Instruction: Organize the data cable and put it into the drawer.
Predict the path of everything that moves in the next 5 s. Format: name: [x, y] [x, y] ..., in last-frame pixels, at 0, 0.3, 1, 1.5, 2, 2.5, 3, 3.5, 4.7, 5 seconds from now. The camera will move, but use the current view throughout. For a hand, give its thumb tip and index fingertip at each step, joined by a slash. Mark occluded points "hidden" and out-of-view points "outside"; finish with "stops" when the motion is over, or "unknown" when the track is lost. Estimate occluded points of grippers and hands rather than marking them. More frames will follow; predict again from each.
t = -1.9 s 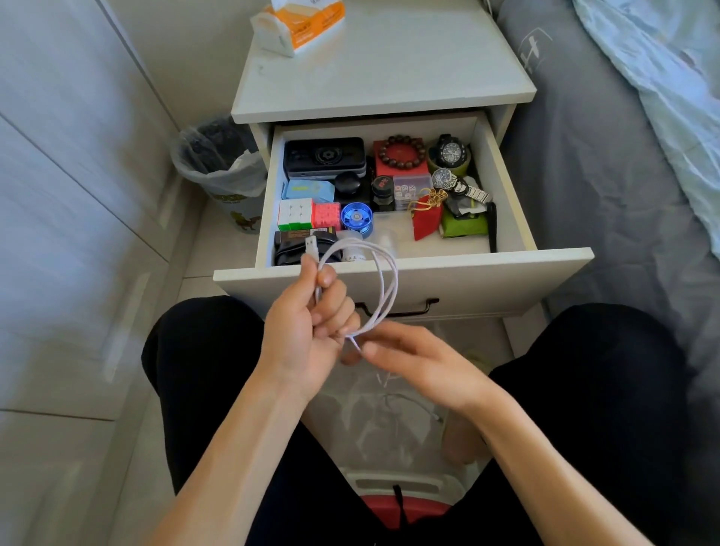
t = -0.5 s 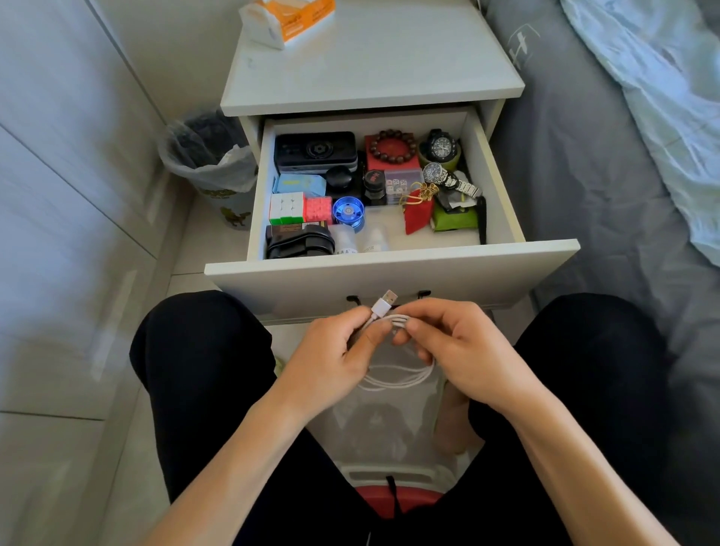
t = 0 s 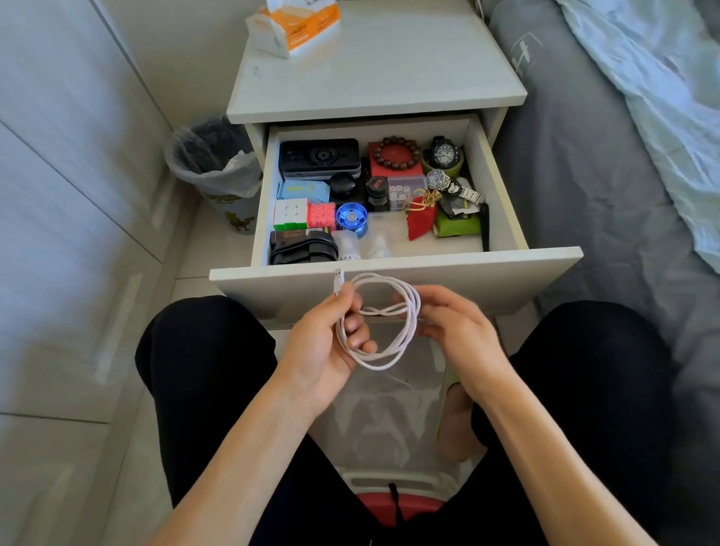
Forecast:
white USB data cable: [378, 320] [367, 322] [355, 305] [350, 288] [357, 315] [380, 346] [391, 348] [399, 358] [363, 295] [334, 282]
left hand: [354, 285]/[359, 311] [343, 287]/[350, 313] [318, 270]/[333, 300] [317, 267]/[332, 285] [320, 274]/[337, 304] [357, 295]/[363, 330] [365, 307]/[385, 320] [371, 313]/[382, 323] [330, 263]/[339, 282] [297, 247]/[307, 265]
right hand: [422, 306]/[397, 296] [375, 327]/[364, 296] [400, 348]/[392, 353] [362, 356]/[359, 375] [414, 311]/[407, 302] [396, 319]/[392, 306] [404, 317]/[386, 338] [395, 299]/[399, 336] [398, 312]/[374, 309] [379, 346]/[387, 363]

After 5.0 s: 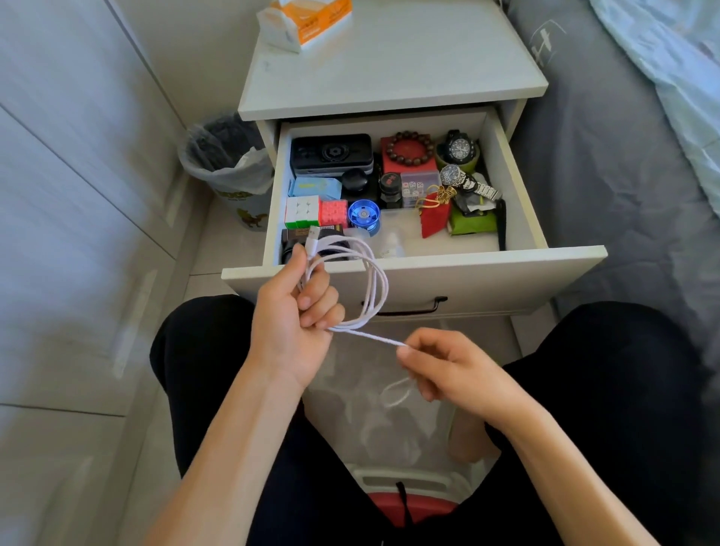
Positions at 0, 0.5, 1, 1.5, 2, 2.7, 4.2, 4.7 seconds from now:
white USB data cable: [348, 284] [395, 351] [398, 355] [411, 368] [426, 375] [434, 353] [381, 300] [365, 316]
left hand: [310, 249]/[321, 267] [379, 305]/[379, 323] [381, 309]/[382, 336] [399, 319]/[400, 331] [413, 317]/[427, 337] [396, 324]/[408, 310] [348, 263]/[358, 293] [335, 270]/[343, 306]
right hand: [393, 349]/[402, 367] [442, 329]/[420, 277] [432, 316]/[426, 314] [414, 335]/[402, 323] [431, 309]/[424, 327] [443, 289]/[434, 307] [413, 296]/[380, 310] [424, 342]/[430, 354]

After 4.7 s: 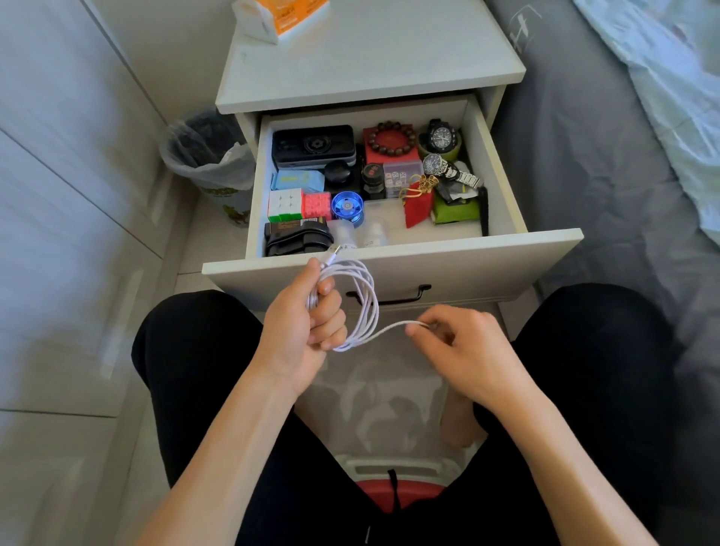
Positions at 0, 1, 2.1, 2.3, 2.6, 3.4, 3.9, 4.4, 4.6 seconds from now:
white USB data cable: [348, 304] [389, 328] [366, 291] [376, 298] [369, 303] [396, 336] [390, 315] [399, 320] [400, 322]
left hand: [316, 259]/[324, 295] [387, 309]/[376, 283] [319, 240]/[333, 290] [331, 252]/[345, 300] [318, 264]/[350, 302] [399, 333]/[383, 310] [390, 314]/[376, 311] [400, 335]/[390, 327] [383, 312]/[381, 305]
right hand: [407, 328]/[414, 340] [409, 296]/[383, 282] [409, 311]/[404, 322] [414, 293]/[398, 291] [408, 292]/[389, 269] [399, 300]/[377, 290] [410, 274]/[400, 272] [408, 266]/[416, 301] [404, 269]/[409, 298]

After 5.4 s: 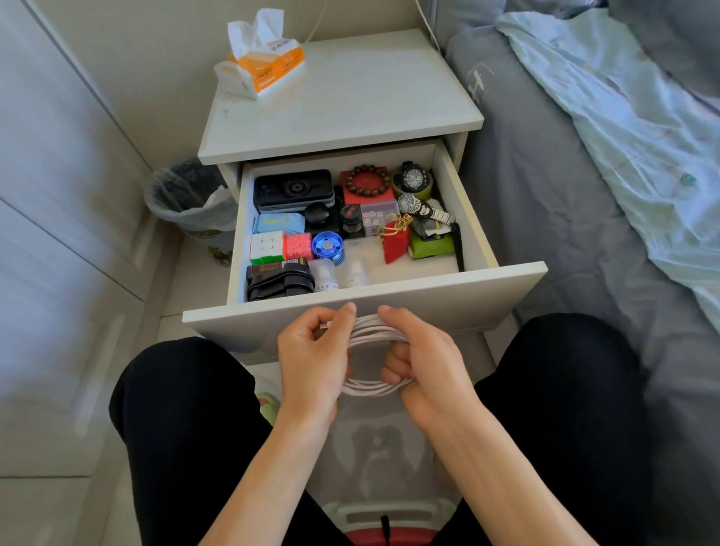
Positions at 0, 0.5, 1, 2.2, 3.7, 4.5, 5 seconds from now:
white USB data cable: [371, 353] [370, 356] [377, 346] [369, 316] [385, 226] [389, 238] [374, 212]
black flashlight wrist strap: [458, 248] [458, 248] [458, 248] [458, 248] hidden hidden [433, 259]
left hand: [349, 305]/[352, 335] [357, 318]/[364, 313] [361, 377]/[375, 300] [369, 340]/[343, 344] [386, 237]/[367, 251] [387, 248]/[369, 258] [390, 220]/[368, 238]
right hand: [378, 311]/[389, 330] [391, 328]/[396, 319] [385, 314]/[400, 315] [368, 292]/[374, 299] [454, 248]/[446, 249] [446, 257]/[443, 265] [445, 243]/[439, 242]

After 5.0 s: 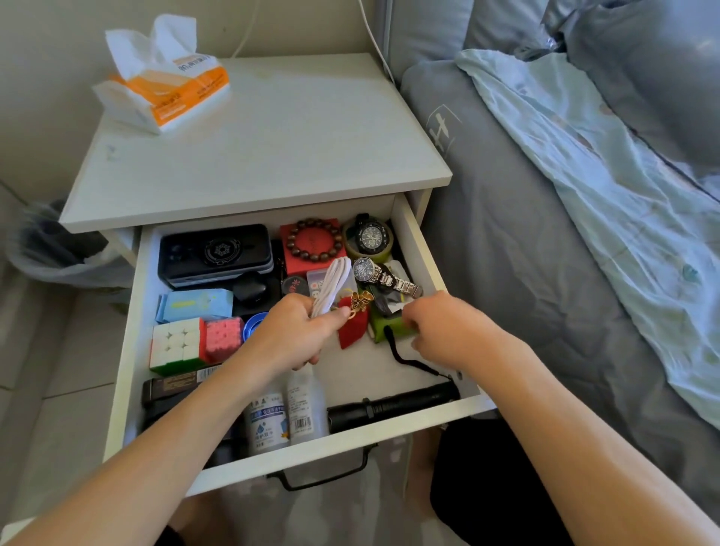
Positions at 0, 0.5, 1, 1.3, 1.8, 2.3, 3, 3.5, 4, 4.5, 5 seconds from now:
white USB data cable: [326, 295] [322, 293] [319, 287] [320, 288] [314, 266] [284, 263] [265, 254] [271, 254] [249, 210] [272, 157] [302, 159]
black velcro cable tie: hidden hidden hidden hidden [363, 273] [328, 271] [340, 285] [357, 311] [325, 228] [291, 173] [288, 165]
left hand: [348, 306]/[320, 330] [337, 305]/[320, 326] [337, 299]/[318, 323] [337, 299]/[319, 324] [350, 272]/[359, 295] [332, 278]/[331, 281] [325, 281]/[318, 278] [328, 289]/[329, 288] [289, 230]/[264, 260] [259, 164]/[237, 168] [271, 159]/[267, 158]
right hand: [417, 330]/[408, 325] [407, 346]/[403, 343] [370, 307]/[380, 281] [391, 303]/[386, 298] [372, 283]/[357, 265] [349, 291]/[333, 268] [354, 295]/[348, 275] [341, 302]/[336, 313] [326, 208]/[328, 215] [296, 152]/[305, 161] [303, 179]/[286, 154]

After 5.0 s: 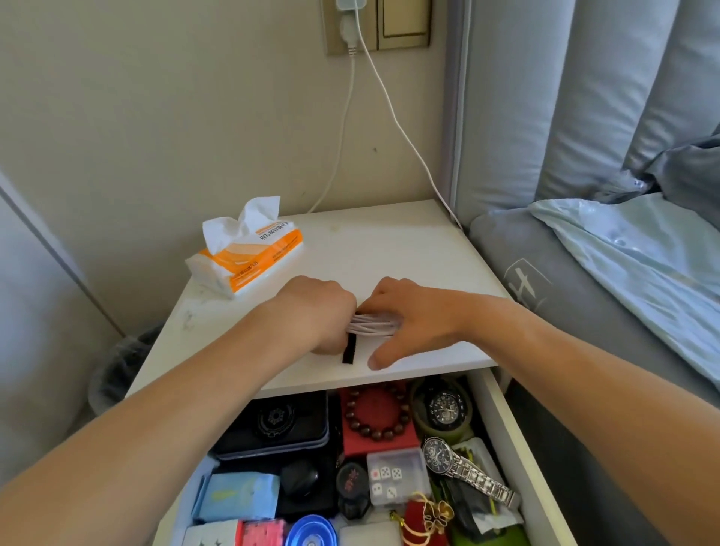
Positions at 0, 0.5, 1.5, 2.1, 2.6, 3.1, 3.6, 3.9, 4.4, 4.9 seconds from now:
white USB data cable: [367, 325] [343, 326] [350, 324] [368, 330] [369, 327] [361, 330] [343, 330] [340, 335] [352, 329] [343, 334]
black velcro cable tie: [350, 346] [350, 346] [350, 346] [350, 346] [350, 346] [356, 344] [354, 324] stops
left hand: [334, 322]/[330, 326] [346, 346]/[357, 303] [338, 327]/[352, 325] [344, 333]/[361, 319] [343, 334]/[359, 319] [339, 340]/[357, 326] [342, 334]/[357, 324] [341, 333]/[353, 319] [341, 331]/[352, 307] [341, 334]/[351, 312]
right hand: [367, 355]/[350, 319] [355, 336]/[353, 318] [346, 337]/[355, 325] [345, 352]/[349, 313] [352, 347]/[359, 308] [361, 360]/[357, 350] [359, 311]/[352, 314] [354, 313]/[344, 308] [355, 307]/[348, 310] [354, 305]/[350, 307]

